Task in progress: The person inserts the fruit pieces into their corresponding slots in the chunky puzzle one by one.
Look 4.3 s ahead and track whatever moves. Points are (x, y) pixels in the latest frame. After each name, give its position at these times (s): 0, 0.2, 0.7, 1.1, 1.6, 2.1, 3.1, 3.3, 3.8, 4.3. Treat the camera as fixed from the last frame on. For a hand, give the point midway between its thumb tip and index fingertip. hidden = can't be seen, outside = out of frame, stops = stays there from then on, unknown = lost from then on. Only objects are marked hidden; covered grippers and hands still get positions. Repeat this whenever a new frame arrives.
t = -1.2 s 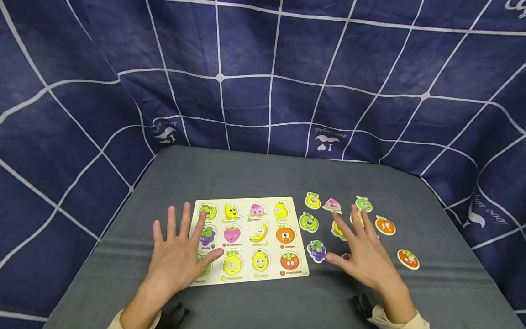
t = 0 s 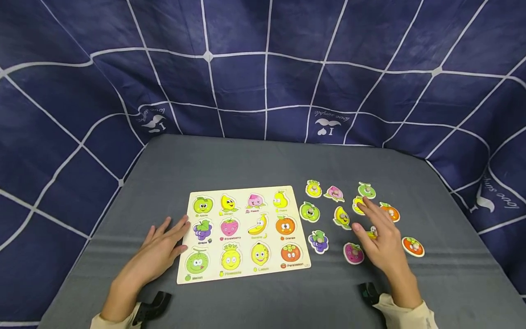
right hand: (355, 216) (353, 217) (342, 214) (326, 210) (315, 215) (309, 215) (309, 215) (310, 214) (310, 213) (305, 213)

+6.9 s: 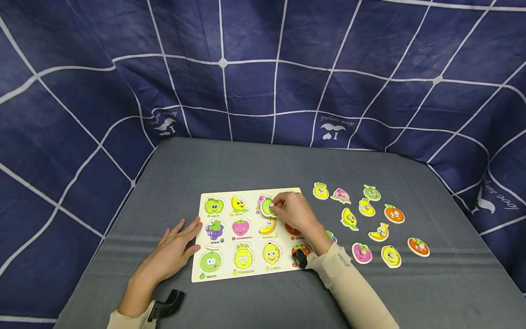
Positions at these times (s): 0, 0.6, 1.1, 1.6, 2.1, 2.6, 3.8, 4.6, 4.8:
green apple puzzle piece: (269, 207) (262, 208) (255, 208) (248, 208) (243, 207) (237, 205) (226, 205) (219, 205) (217, 205)
right hand: (269, 209) (260, 209) (253, 209) (247, 209) (241, 208) (234, 206) (223, 206) (216, 206) (214, 206)

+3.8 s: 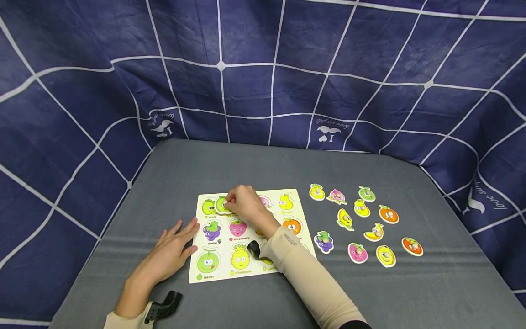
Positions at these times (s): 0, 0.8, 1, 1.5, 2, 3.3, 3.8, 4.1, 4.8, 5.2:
green apple puzzle piece: (224, 206) (217, 206) (215, 206) stops
right hand: (220, 207) (213, 207) (212, 206) (209, 207) (207, 209) (220, 212) (226, 211) (231, 210) (243, 204) (251, 204)

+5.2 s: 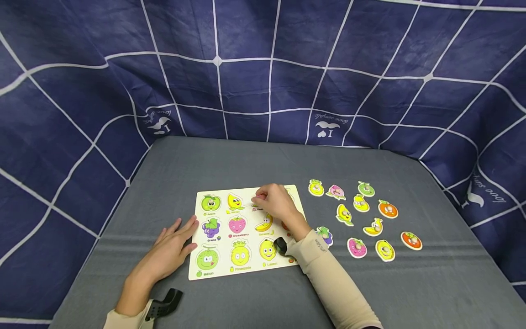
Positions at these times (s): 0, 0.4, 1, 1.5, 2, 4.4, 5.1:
right hand: (250, 201) (260, 199) (274, 198) (289, 199) (305, 201) (344, 216) (345, 216)

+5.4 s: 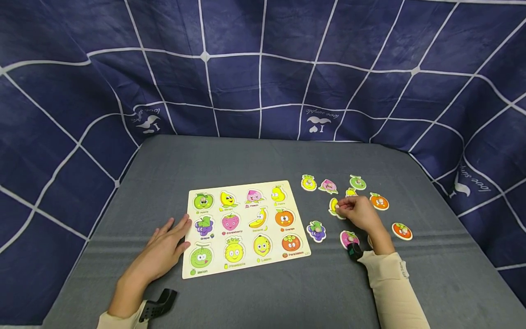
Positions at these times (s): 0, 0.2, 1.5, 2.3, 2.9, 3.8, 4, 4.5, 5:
yellow mango puzzle piece: (337, 208) (337, 207) (319, 200) (305, 198) (291, 196) (270, 193) (265, 193) (254, 193) (248, 193)
right hand: (337, 210) (338, 209) (320, 204) (304, 201) (290, 199) (269, 197) (263, 196) (251, 197) (245, 196)

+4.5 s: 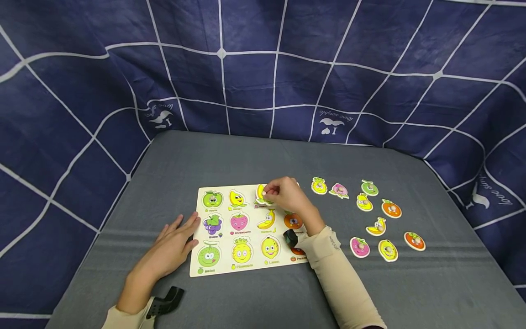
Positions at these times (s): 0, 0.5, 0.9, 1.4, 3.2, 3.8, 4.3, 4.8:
yellow mango puzzle piece: (264, 194) (258, 194) (253, 193) (247, 194) (238, 197) stops
right hand: (261, 197) (255, 197) (250, 197) (244, 198) (233, 201) (236, 201) (245, 198) (256, 192)

